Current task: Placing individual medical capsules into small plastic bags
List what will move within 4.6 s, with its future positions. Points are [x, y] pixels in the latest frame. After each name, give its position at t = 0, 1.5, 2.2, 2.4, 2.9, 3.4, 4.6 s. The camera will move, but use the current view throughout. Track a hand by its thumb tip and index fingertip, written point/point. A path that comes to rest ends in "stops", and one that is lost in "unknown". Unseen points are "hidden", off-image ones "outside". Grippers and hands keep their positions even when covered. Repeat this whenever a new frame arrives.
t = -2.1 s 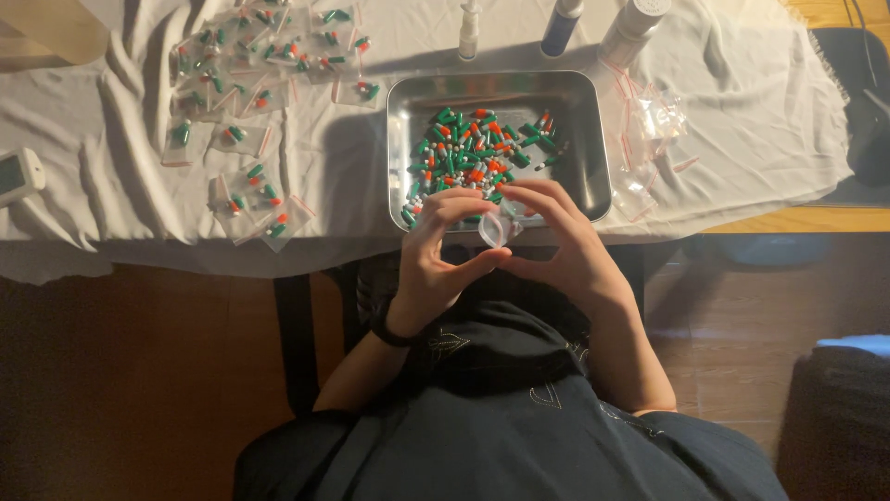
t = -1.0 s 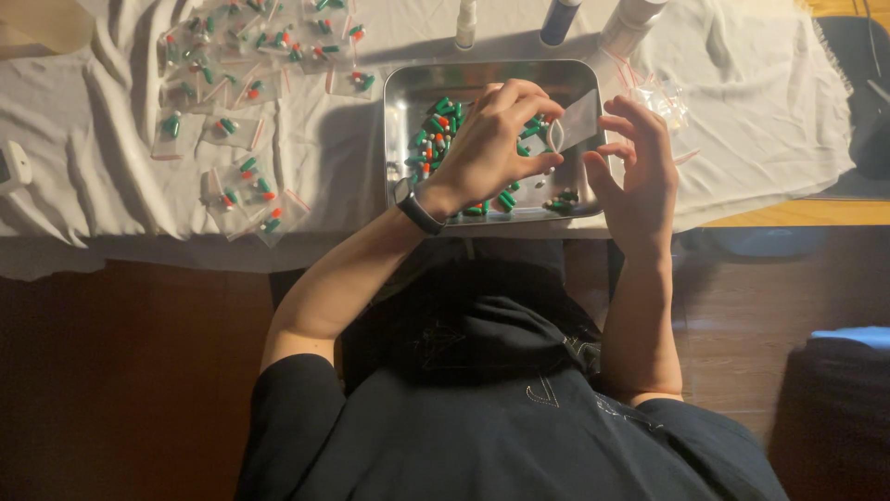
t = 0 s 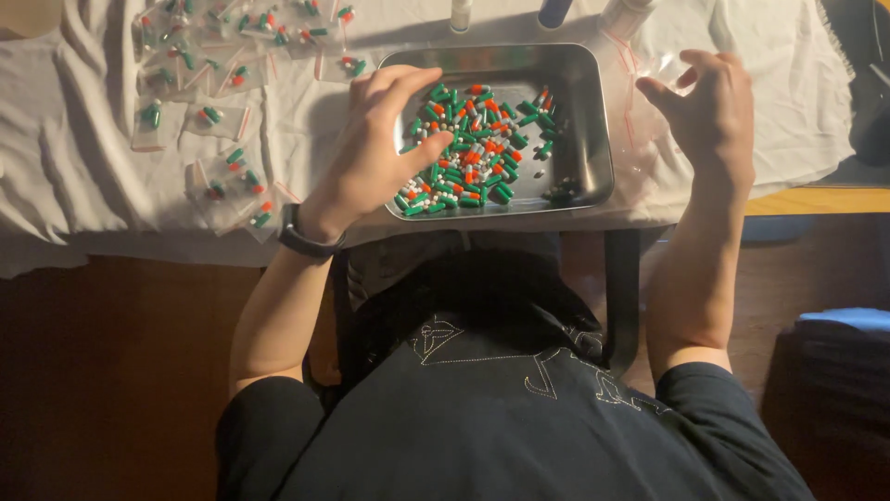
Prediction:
small clear zip bag of capsules: [218, 120] hidden [522, 173] [522, 174] [517, 177] [505, 202] [507, 204]
left hand: [447, 135]/[438, 76] [221, 111]/[227, 110] [514, 210]/[518, 190] [509, 208]/[511, 190] [503, 205]/[504, 191] [500, 210]/[498, 206] [525, 225]/[513, 185]
right hand: [649, 81]/[684, 57] [668, 91]/[667, 78] [514, 191]/[519, 165] [507, 192]/[510, 171] [504, 191]/[507, 178] [501, 202]/[527, 187] [510, 203]/[522, 176]

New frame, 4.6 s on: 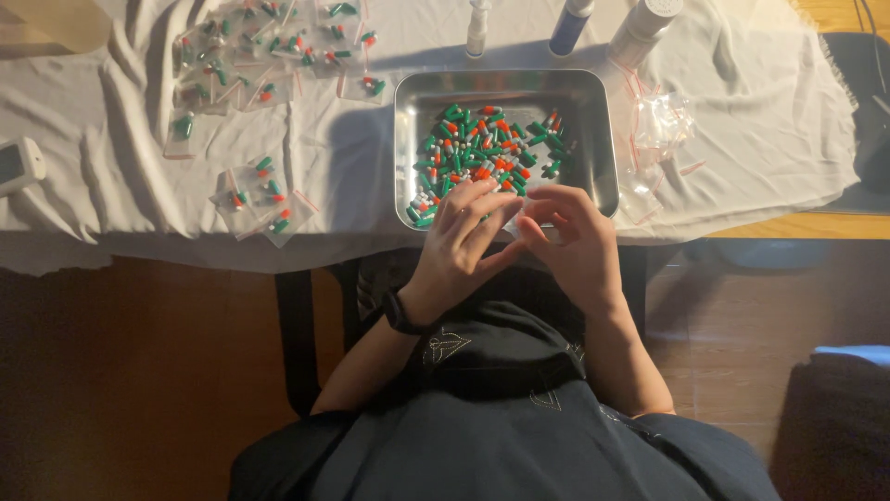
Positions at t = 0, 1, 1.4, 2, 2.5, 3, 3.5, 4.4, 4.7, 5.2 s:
small clear zip bag of capsules: [513, 217] hidden hidden hidden [578, 156] [614, 145] [670, 97] hidden hidden hidden
small clear zip bag of capsules: [273, 191] [273, 191] [273, 191] [273, 191] [273, 191] [273, 191] hidden hidden hidden [313, 146]
left hand: [531, 238]/[519, 200] [495, 91]/[507, 93] [493, 85]/[497, 90] [540, 122]/[543, 92] [589, 162]/[581, 121] [577, 160]/[580, 87] [375, 176]/[368, 139] [293, 194]/[295, 171] [282, 178]/[290, 172] [316, 142]/[321, 144]
right hand: [517, 218]/[529, 192] [593, 184]/[594, 163] [593, 181]/[594, 162] [582, 176]/[575, 167] [578, 152]/[582, 157] [599, 142]/[601, 131] [663, 89]/[658, 78] [697, 95]/[681, 94] [684, 104]/[668, 95] [605, 141]/[594, 132]

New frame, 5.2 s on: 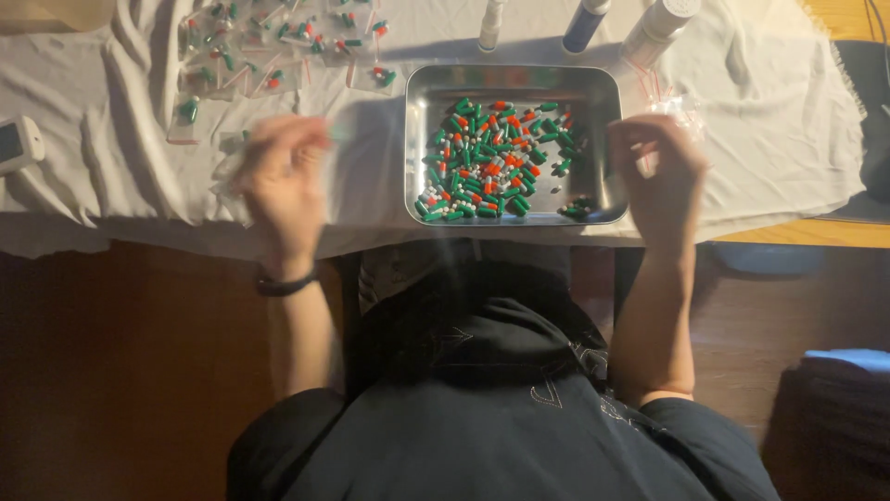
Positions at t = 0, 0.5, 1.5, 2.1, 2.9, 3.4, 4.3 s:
small clear zip bag of capsules: [325, 134] [495, 202] [510, 211] [541, 198] [540, 198] [536, 200] [536, 242]
left hand: [327, 130]/[333, 131] [485, 201]/[486, 193] [498, 213]/[491, 174] [535, 238]/[535, 212] [528, 235]/[533, 219] [521, 232]/[528, 218] [542, 267]/[548, 228]
right hand: [618, 140]/[608, 131] [519, 216]/[517, 192] [539, 213]/[536, 212] [525, 221]/[536, 214] [523, 224]/[531, 222] [527, 223]/[530, 222] [532, 242]/[539, 249]

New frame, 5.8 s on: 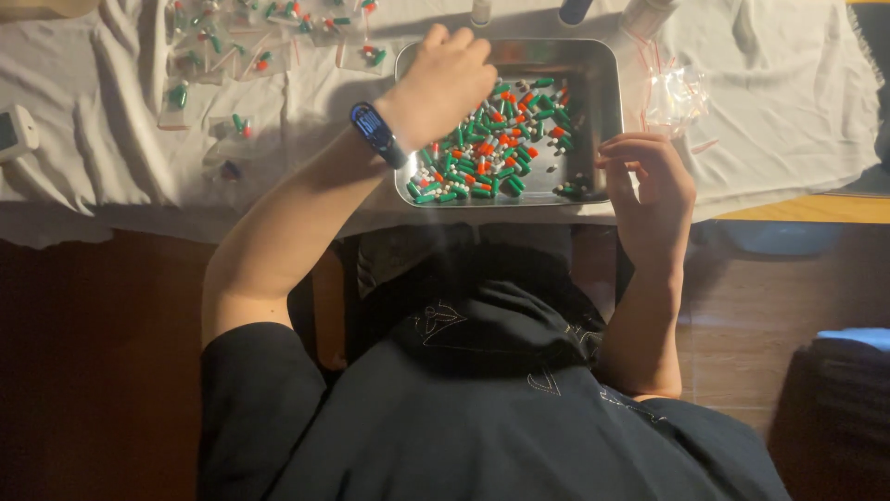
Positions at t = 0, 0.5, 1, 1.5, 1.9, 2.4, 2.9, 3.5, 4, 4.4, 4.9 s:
small clear zip bag of capsules: hidden [472, 97] [467, 102] [543, 115] [672, 119] [683, 82] hidden hidden hidden hidden hidden
small clear zip bag of capsules: [234, 127] [234, 127] [234, 127] [234, 127] [234, 127] [234, 127] [236, 129] [238, 132] [372, 142] [504, 205] [507, 189]
left hand: [467, 90]/[472, 94] [451, 93]/[442, 99] [465, 112]/[448, 94] [528, 101]/[523, 109] [552, 140]/[569, 119] [448, 138]/[460, 140] [301, 118]/[283, 94] [247, 135]/[238, 110] [381, 153]/[377, 135] [497, 202]/[494, 188] [498, 201]/[490, 192]
right hand: [611, 157]/[602, 159] [603, 156]/[593, 164] [602, 158]/[589, 164] [587, 156]/[584, 141] [671, 115]/[672, 102] [699, 82]/[697, 80] [724, 88]/[709, 92] [736, 105]/[715, 106] [603, 163]/[596, 165] [517, 218]/[519, 211] [536, 199]/[543, 194]

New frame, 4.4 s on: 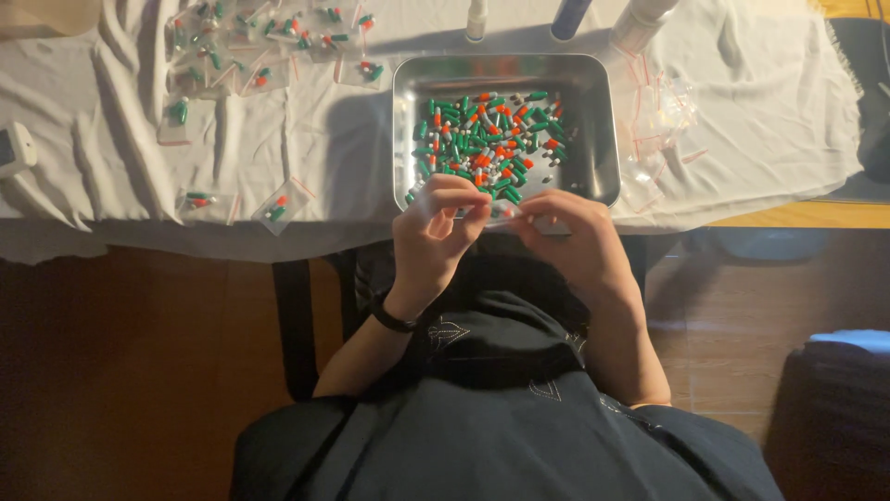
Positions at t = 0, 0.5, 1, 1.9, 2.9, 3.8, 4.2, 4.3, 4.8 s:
small clear zip bag of capsules: [501, 212] [503, 195] [512, 184] [512, 185] [521, 200] [523, 226] [514, 213] [511, 206] hidden
left hand: [493, 209]/[490, 195] [494, 208]/[486, 198] [527, 233]/[526, 207] [521, 228]/[517, 207] [505, 217]/[516, 199] [525, 251]/[529, 211] [515, 221]/[519, 194] [511, 203]/[516, 178] [477, 64]/[482, 74]
right hand: [513, 224]/[515, 218] [531, 205]/[538, 200] [516, 210]/[527, 208] [513, 218]/[522, 214] [512, 211]/[518, 212] [515, 236]/[523, 228] [523, 212]/[530, 209] [527, 211]/[528, 206] [587, 175]/[581, 174]

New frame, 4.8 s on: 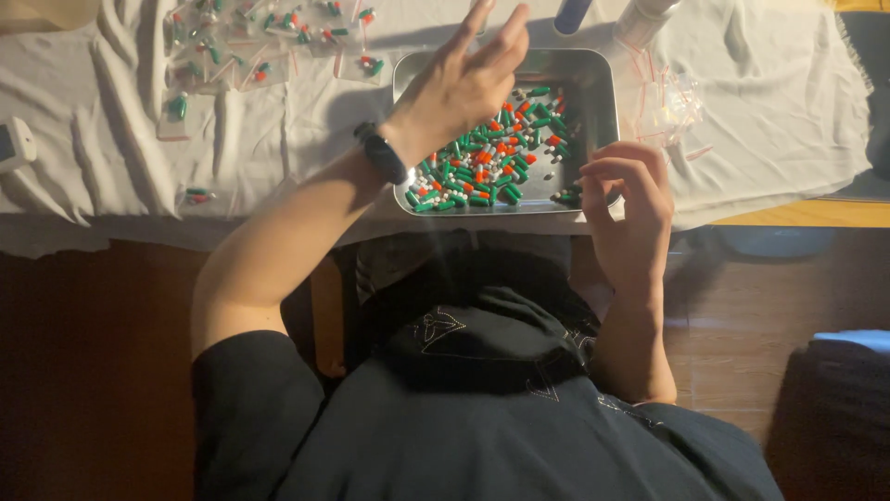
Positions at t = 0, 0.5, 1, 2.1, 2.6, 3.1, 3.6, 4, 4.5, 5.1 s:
small clear zip bag of capsules: [362, 65] [362, 65] [362, 65] hidden hidden hidden [329, 21] [482, 184] [508, 171] [521, 191]
left hand: [479, 60]/[485, 70] [504, 56]/[502, 62] [479, 58]/[481, 65] [453, 71]/[435, 5] [382, 60]/[369, 16] [376, 69]/[369, 62] [342, 44]/[343, 49] [456, 174]/[458, 173] [509, 213]/[510, 197] [517, 227]/[520, 202]
right hand: [590, 174]/[584, 173] [594, 172]/[589, 170] [592, 173]/[586, 170] [706, 91]/[713, 89] [654, 74]/[654, 80] [660, 91]/[661, 87] [654, 126]/[652, 124] [524, 201]/[512, 194] [515, 210]/[513, 201] [512, 214]/[520, 203]

